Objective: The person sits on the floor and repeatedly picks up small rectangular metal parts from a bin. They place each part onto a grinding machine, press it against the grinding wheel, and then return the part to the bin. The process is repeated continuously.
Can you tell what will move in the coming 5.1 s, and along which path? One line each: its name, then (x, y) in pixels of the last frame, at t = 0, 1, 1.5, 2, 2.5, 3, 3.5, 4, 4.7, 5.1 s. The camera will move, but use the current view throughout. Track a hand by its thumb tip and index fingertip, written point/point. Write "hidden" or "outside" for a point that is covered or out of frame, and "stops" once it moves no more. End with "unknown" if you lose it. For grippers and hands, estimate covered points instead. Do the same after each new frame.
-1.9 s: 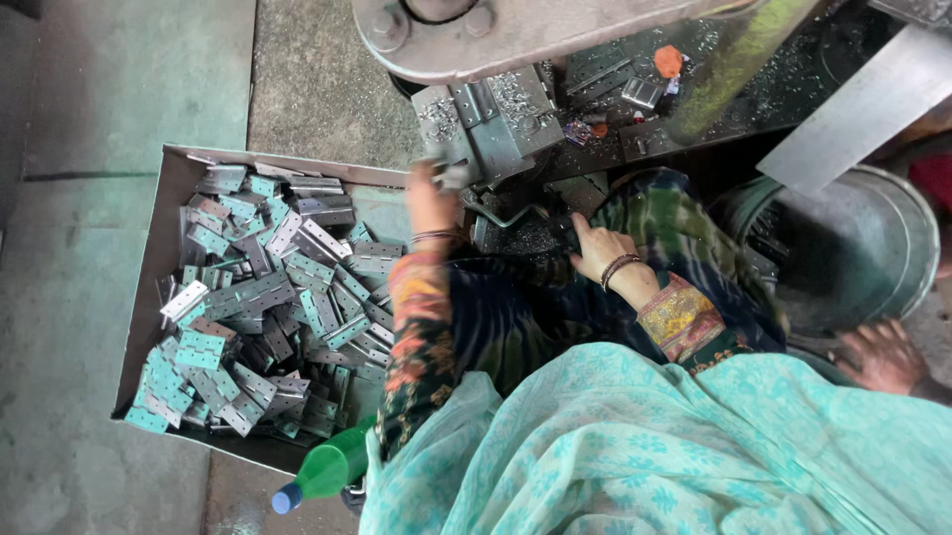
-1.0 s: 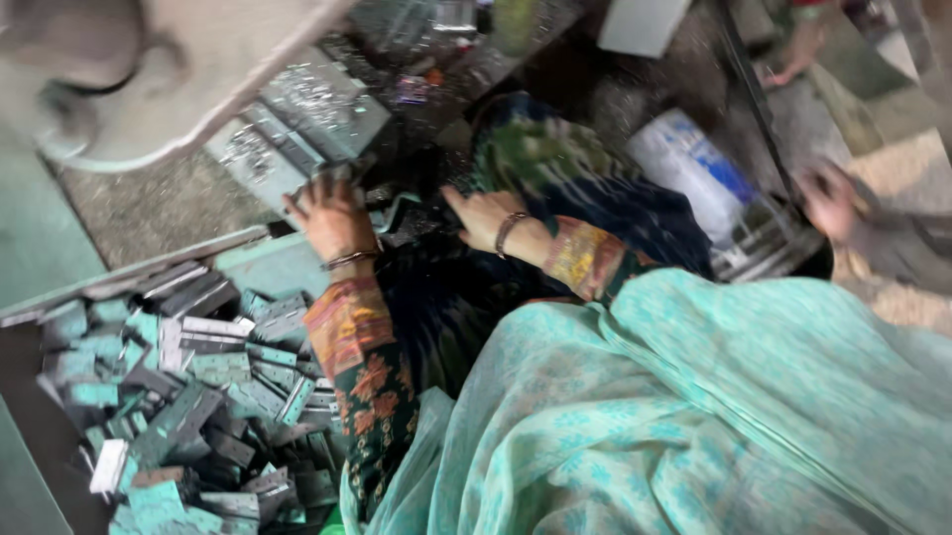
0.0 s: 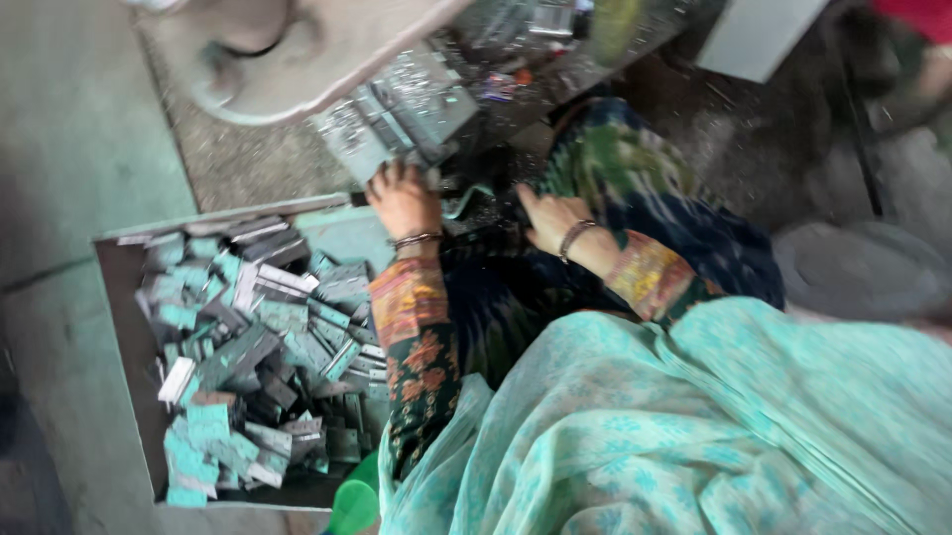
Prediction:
drill press lever with black grip: (509, 205) (521, 214) (522, 219) (522, 211) (509, 198) (522, 211) (528, 209) (532, 212) (532, 215) (515, 199)
steel butt hinge: (396, 146) (405, 133) (390, 125) (392, 106) (395, 112) (398, 108) (394, 98) (396, 100) (389, 93) (387, 90)
left hand: (434, 172)/(414, 161) (428, 151)/(414, 148) (424, 152)/(413, 146) (417, 136)/(408, 130) (422, 151)/(419, 145) (424, 137)/(409, 127) (420, 145)/(417, 137) (421, 148)/(420, 140) (407, 127)/(397, 110) (415, 139)/(404, 123)

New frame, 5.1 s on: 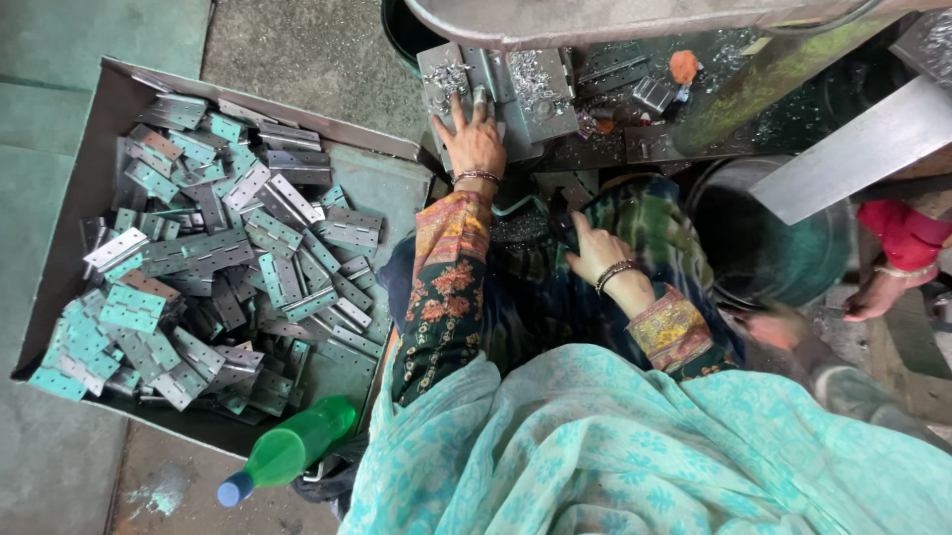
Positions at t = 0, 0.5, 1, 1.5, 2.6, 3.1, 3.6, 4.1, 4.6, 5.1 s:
drill press lever with black grip: (561, 224) (567, 246) (565, 223) (565, 223) (548, 189) (552, 207) (568, 229) (574, 238) (566, 245) (566, 256)
steel butt hinge: (489, 76) (489, 76) (496, 122) (504, 124) (527, 129) (502, 130) (501, 109) (499, 102) (491, 87) (493, 82)
left hand: (495, 131)/(488, 113) (493, 122)/(485, 98) (507, 169)/(501, 162) (511, 158)/(501, 142) (481, 147)/(473, 118) (519, 154)/(506, 150) (509, 143)/(498, 141) (501, 141)/(496, 129) (498, 129)/(488, 119) (490, 134)/(485, 123)
right hand: (571, 260)/(580, 216) (566, 264)/(577, 225) (570, 252)/(578, 204) (570, 250)/(579, 203) (554, 152)/(541, 125) (558, 231)/(557, 189) (575, 262)/(578, 212) (574, 263)/(585, 216) (568, 268)/(577, 224) (560, 268)/(571, 229)

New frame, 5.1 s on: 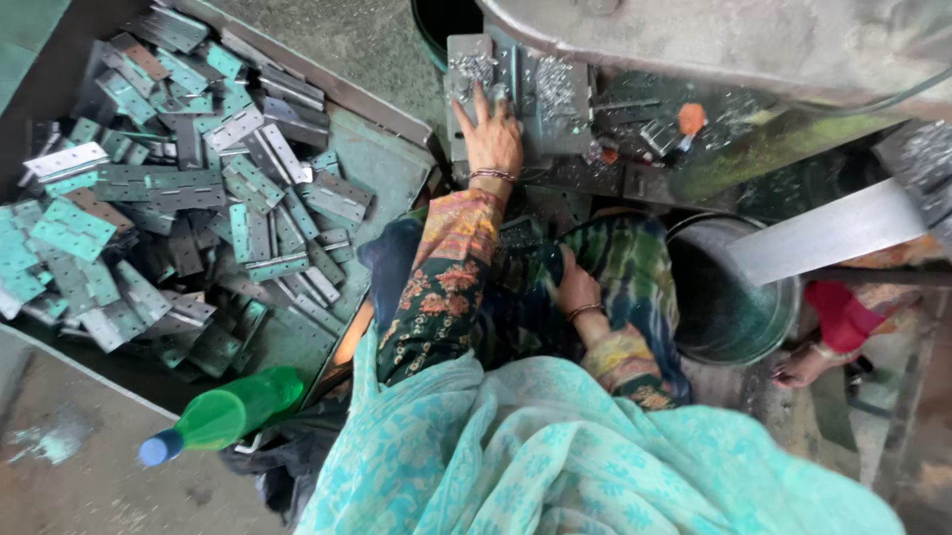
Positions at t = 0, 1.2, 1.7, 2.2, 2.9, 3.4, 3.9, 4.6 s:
drill press lever with black grip: (552, 263) (557, 249) (551, 249) (549, 245) (558, 236) (566, 236) (560, 239) (558, 257)
steel butt hinge: (516, 77) (517, 54) stops
steel butt hinge: hidden hidden (298, 300) (290, 297) (479, 126) (522, 121) (521, 119) (518, 88)
left hand: (508, 127)/(503, 115) (428, 155)/(416, 134) (340, 315)/(315, 308) (315, 318)/(293, 305) (500, 147)/(489, 115) (526, 164)/(532, 146) (531, 154)/(533, 135) (522, 140)/(526, 112)
right hand: (543, 273)/(562, 238) (550, 269)/(566, 227) (549, 271)/(562, 229) (547, 270)/(563, 227) (555, 266)/(572, 218) (561, 264)/(581, 217) (558, 266)/(579, 221) (551, 277)/(571, 238)

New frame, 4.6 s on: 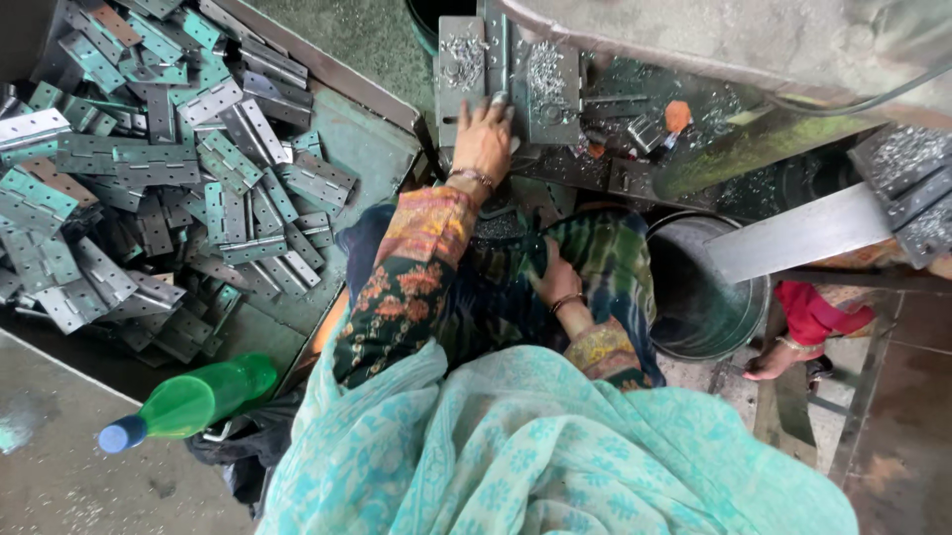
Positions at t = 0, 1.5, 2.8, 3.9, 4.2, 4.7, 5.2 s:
drill press lever with black grip: (535, 253) (543, 243) (546, 227) (532, 193) (532, 193) (540, 227) (540, 235)
steel butt hinge: (504, 80) (505, 54) (507, 131) (513, 136) (507, 117) (510, 111) (506, 99)
left hand: (506, 133)/(511, 105) (500, 122)/(497, 101) (504, 169)/(504, 137) (506, 139)/(496, 104) (512, 156)/(503, 126) (500, 149)/(498, 131) (504, 134)/(497, 124)
right hand: (528, 271)/(549, 234) (538, 267)/(556, 229) (539, 255)/(559, 216) (540, 169)/(539, 145) (530, 183)/(530, 152) (534, 251)/(546, 212) (536, 263)/(550, 221)

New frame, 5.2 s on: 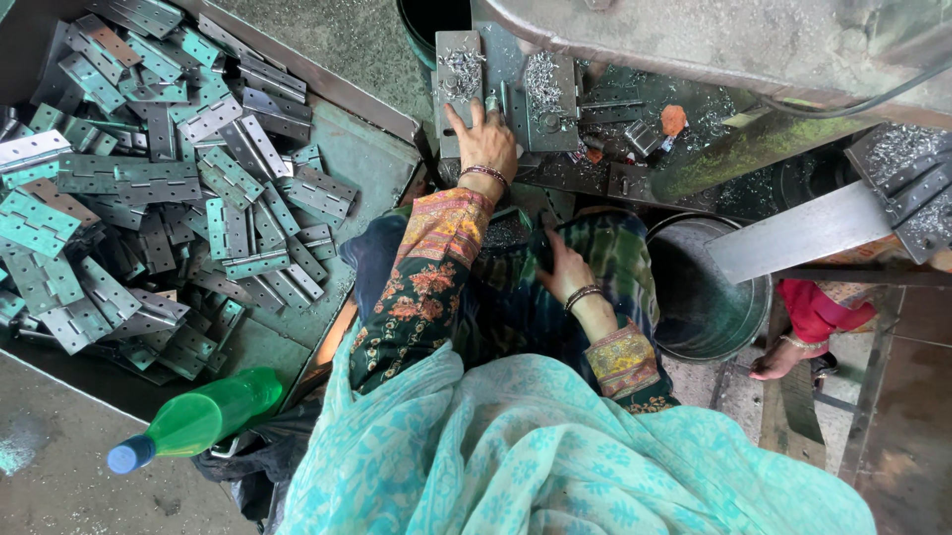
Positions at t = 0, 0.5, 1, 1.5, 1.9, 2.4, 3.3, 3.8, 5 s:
drill press lever with black grip: (541, 244) (544, 249) (539, 258) (535, 262) (541, 248) (541, 249) (535, 243) stops
steel butt hinge: (504, 110) (507, 95) (503, 87) (501, 74) (503, 57) (493, 55) stops
steel butt hinge: hidden hidden hidden hidden hidden hidden (270, 205) (264, 207) (390, 179)
left hand: (504, 145)/(496, 136) (505, 141)/(500, 132) (501, 135)/(495, 122) (497, 132)/(492, 116) (505, 120)/(497, 101) (505, 122)/(490, 89) (293, 224)/(284, 215) (266, 218)/(257, 212) (378, 187)/(364, 162)
right hand: (537, 271)/(550, 229) (540, 272)/(556, 232) (533, 276)/(552, 237) (521, 277)/(539, 246) (537, 273)/(555, 235) (534, 269)/(553, 232) (535, 265)/(548, 221) stops

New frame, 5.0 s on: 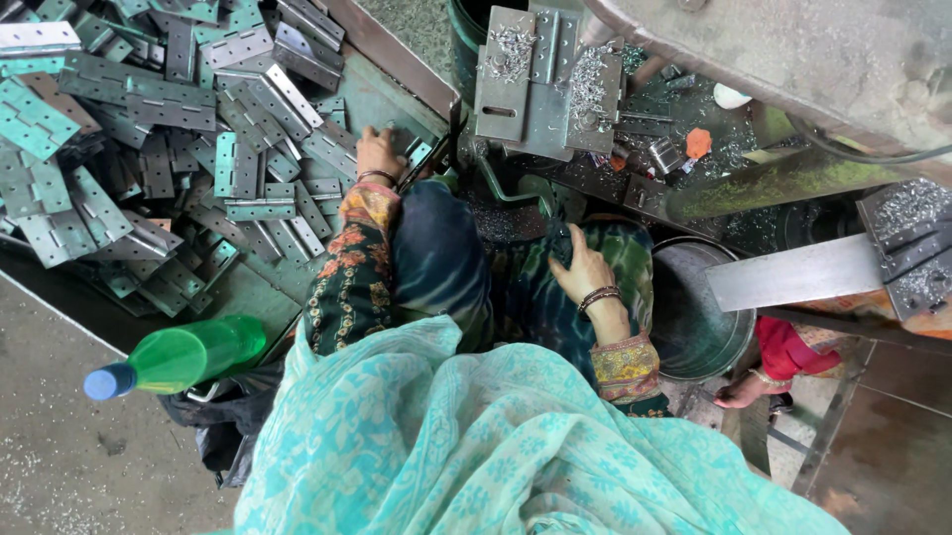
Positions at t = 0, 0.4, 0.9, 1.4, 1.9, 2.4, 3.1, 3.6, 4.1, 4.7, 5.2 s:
drill press lever with black grip: (558, 238) (557, 237) (565, 230) (560, 234) (550, 253) (545, 261) (543, 259) (553, 249) (553, 257) (559, 236) (562, 228)
steel butt hinge: (414, 153) (393, 122) (527, 108) (542, 109) (550, 85) (548, 79) (547, 70) (549, 65) (554, 68) (538, 128) (557, 144)
left hand: (400, 159)/(391, 130) (386, 138)/(385, 108) (517, 105)/(521, 70) (530, 145)/(524, 134) (534, 139)/(530, 128) (534, 131)/(533, 113) (539, 106)/(536, 87) (540, 118)/(535, 101) (540, 117)/(536, 98) (530, 171)/(529, 153) (529, 132)/(530, 115)
right hand: (549, 261)/(572, 221) (550, 262)/(574, 222) (556, 262)/(580, 218) (551, 264)/(575, 222) (538, 271)/(563, 240) (537, 279)/(562, 244) (535, 278)/(561, 244) (548, 276)/(570, 238) (543, 278)/(566, 243) (553, 262)/(579, 224) (574, 205)/(603, 172)

